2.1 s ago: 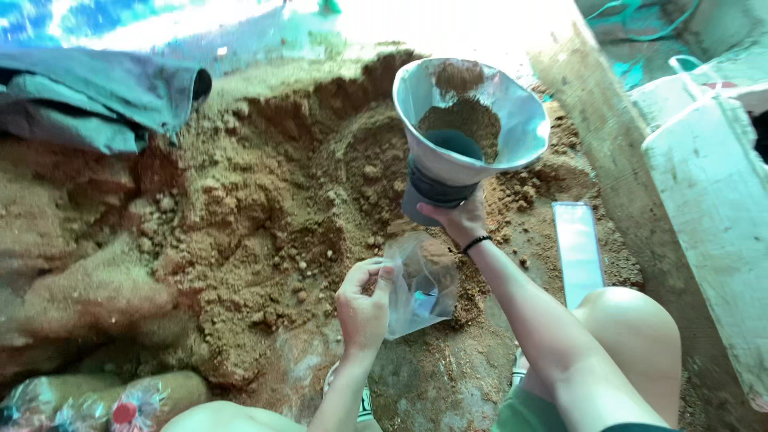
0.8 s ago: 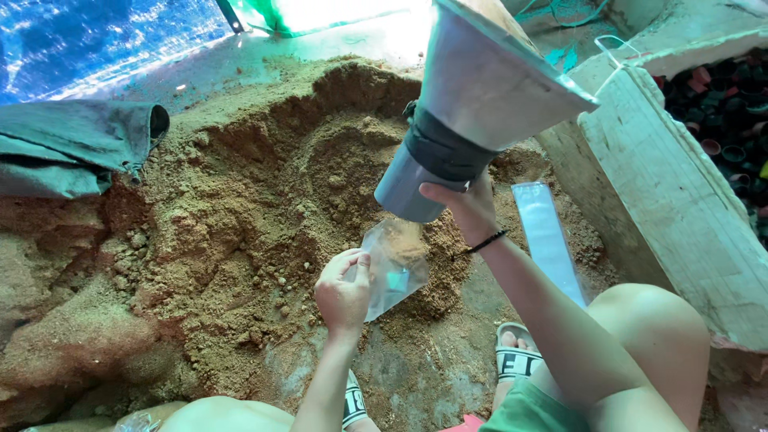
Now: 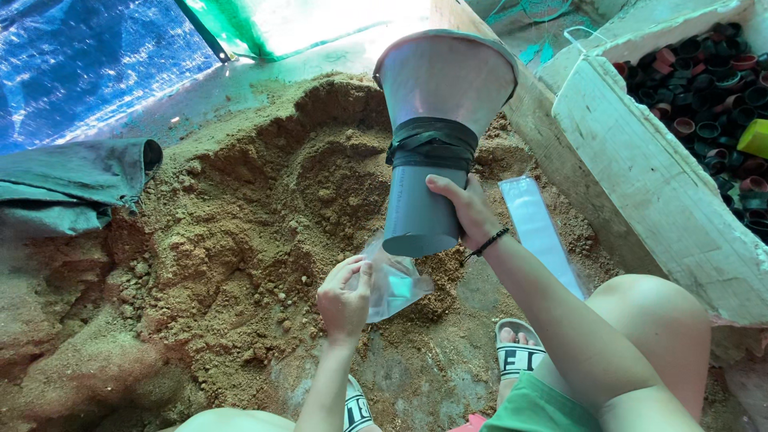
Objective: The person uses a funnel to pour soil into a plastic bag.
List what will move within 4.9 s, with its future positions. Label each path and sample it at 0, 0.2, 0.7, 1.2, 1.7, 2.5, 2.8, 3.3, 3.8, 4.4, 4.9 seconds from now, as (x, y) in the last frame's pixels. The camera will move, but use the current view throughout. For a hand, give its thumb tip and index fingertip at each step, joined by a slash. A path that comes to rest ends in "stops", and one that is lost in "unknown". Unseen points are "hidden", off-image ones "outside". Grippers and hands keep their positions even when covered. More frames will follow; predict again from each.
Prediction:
metal funnel with gray pipe spout: (437, 130) (441, 121) (444, 129) (423, 154) (418, 160) (418, 159) (415, 164) (415, 170) (413, 174) (404, 179) (395, 182)
clear plastic bag: (392, 286) (390, 281) (397, 306) (411, 339) (397, 314) (395, 335) (394, 335) (391, 340) (387, 337) stops
left hand: (370, 270)/(370, 272) (369, 270)/(368, 272) (377, 271)/(381, 280) (383, 276)/(379, 248) (378, 271)/(380, 248) (371, 267)/(391, 246) (382, 268)/(390, 246) (389, 266)/(386, 252) (397, 269)/(383, 251) (397, 276)/(375, 245) (389, 282)/(372, 250)
right hand: (423, 181)/(441, 178) (426, 174)/(443, 172) (427, 181)/(446, 175) (410, 201)/(426, 198) (412, 207)/(427, 201) (417, 212)/(422, 203) (417, 221)/(422, 206) (416, 227)/(423, 212) (412, 229)/(419, 215) (401, 247)/(417, 210) (418, 275)/(419, 210)

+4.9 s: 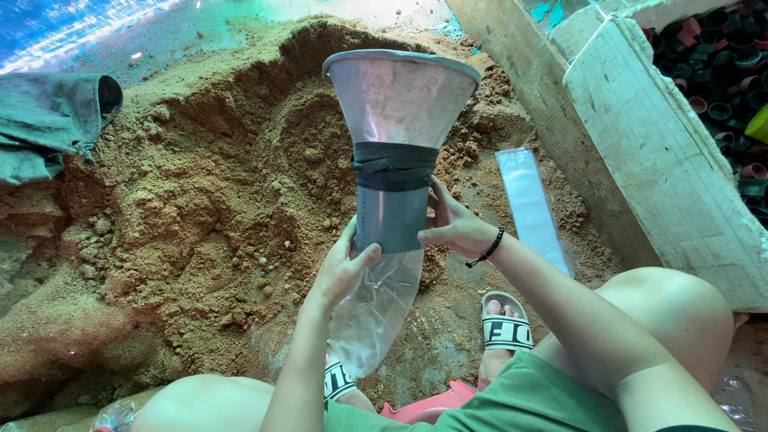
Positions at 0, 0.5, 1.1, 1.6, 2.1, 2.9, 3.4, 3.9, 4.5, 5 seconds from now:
metal funnel with gray pipe spout: (396, 144) (407, 151) (406, 157) (391, 163) (393, 176) (371, 191) (368, 197) (371, 202) (370, 197) (365, 194)
clear plastic bag: (376, 310) (376, 308) (379, 313) (394, 310) (393, 328) (398, 332) (407, 336) (415, 336) (416, 333) (414, 326)
left hand: (386, 254)/(367, 217) (402, 256)/(372, 208) (392, 253)/(366, 215) (393, 250)/(371, 220) (398, 251)/(372, 233) (371, 249)/(366, 247) (372, 256)/(364, 253) (374, 266)/(368, 261) (373, 265)/(371, 257) (366, 257)/(366, 254)
right hand: (416, 246)/(419, 177) (412, 242)/(425, 175) (409, 247)/(411, 190) (403, 243)/(410, 190) (392, 242)/(418, 210) (414, 265)/(408, 245) (416, 260)/(413, 255) (410, 257)/(414, 256) (411, 249)/(411, 249) (403, 242)/(398, 244)

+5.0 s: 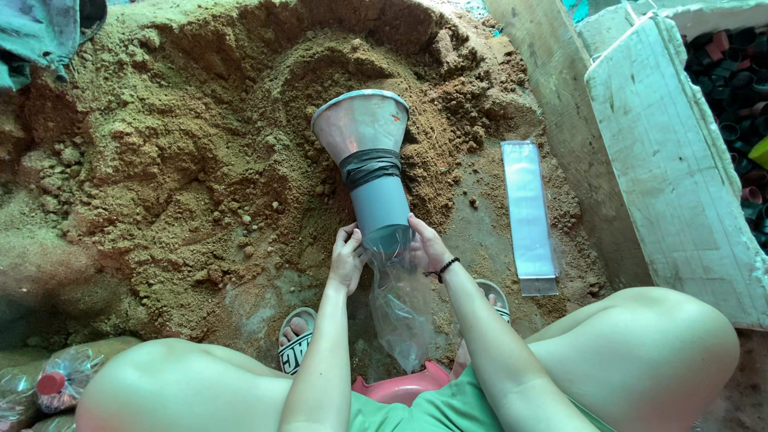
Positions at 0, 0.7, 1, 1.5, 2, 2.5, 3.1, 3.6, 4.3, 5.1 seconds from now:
clear plastic bag: (401, 302) (412, 299) (412, 298) (413, 297) (414, 300) (411, 297) (410, 298) (410, 297) (417, 300) (417, 299)
left hand: (361, 226)/(361, 224) (367, 230)/(365, 227) (364, 225)/(367, 224) (360, 227)/(354, 216) (359, 227)/(353, 213) stops

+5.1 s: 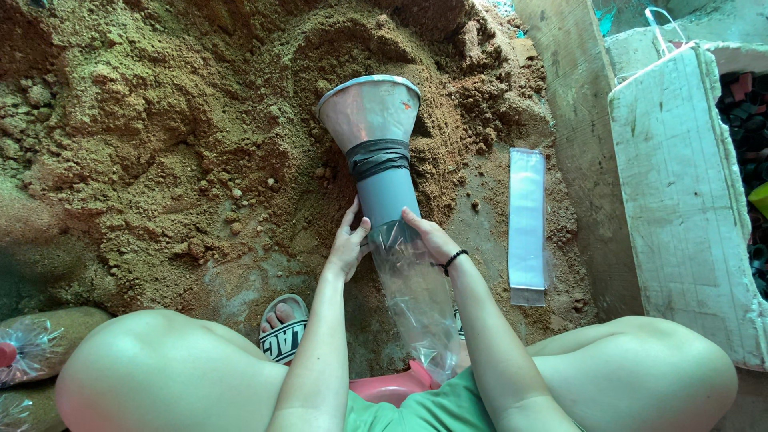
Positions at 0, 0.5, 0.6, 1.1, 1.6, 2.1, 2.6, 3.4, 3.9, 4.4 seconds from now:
left hand: (371, 217)/(358, 199) (374, 228)/(360, 201) (374, 225)/(360, 200) (378, 224)/(362, 199) (378, 226)/(359, 197) (379, 227)/(362, 202) (380, 228)/(363, 202) (376, 228)/(360, 200) (381, 228)/(361, 198) (383, 227)/(361, 198)
right hand: (398, 213)/(403, 228) (393, 213)/(397, 228) (395, 212)/(398, 226) (398, 209)/(400, 223) (415, 199)/(399, 212) (411, 213)/(406, 224) (410, 213)/(408, 227) (394, 213)/(409, 237) (408, 209)/(406, 225) (409, 205)/(407, 226)

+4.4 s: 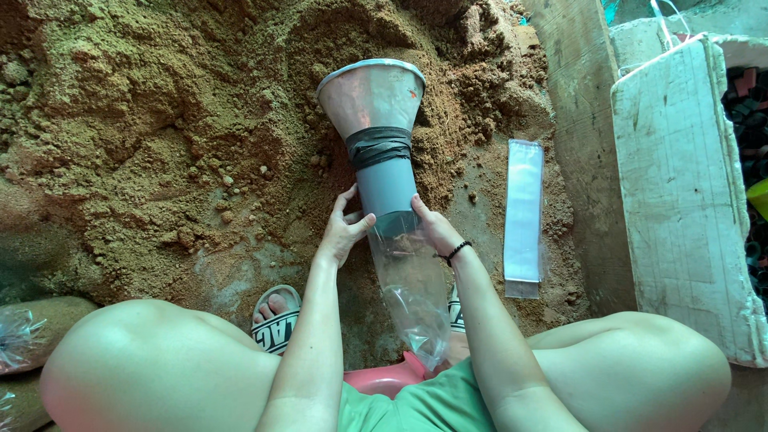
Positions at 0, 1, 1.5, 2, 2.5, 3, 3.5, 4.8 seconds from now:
left hand: (380, 218)/(358, 189) (376, 215)/(360, 191) (367, 213)/(354, 191) (360, 211)/(368, 216) (362, 228)/(369, 222) (367, 233)/(372, 225) (364, 222)/(370, 226) (368, 218)/(370, 219)
right hand: (407, 196)/(404, 218) (410, 199)/(400, 210) (405, 205)/(402, 214) (402, 209)/(400, 217) (409, 199)/(402, 219) (407, 220)/(399, 221) (405, 223)/(398, 220) (403, 213)/(398, 212)

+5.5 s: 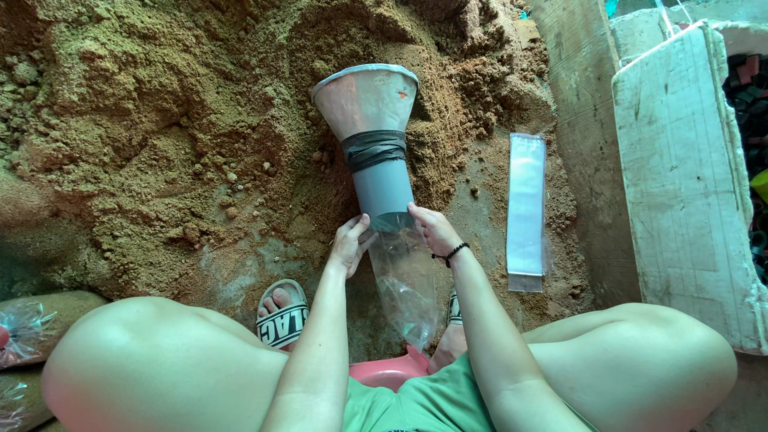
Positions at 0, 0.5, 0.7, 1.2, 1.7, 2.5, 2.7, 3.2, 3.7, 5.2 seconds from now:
left hand: (372, 211)/(369, 216) (373, 209)/(371, 217) (372, 208)/(371, 215) (375, 208)/(372, 217) (379, 207)/(369, 217) (380, 199)/(368, 209) (377, 200)/(376, 207) (369, 199)/(374, 210) (357, 205)/(372, 207) (366, 208)/(374, 212)

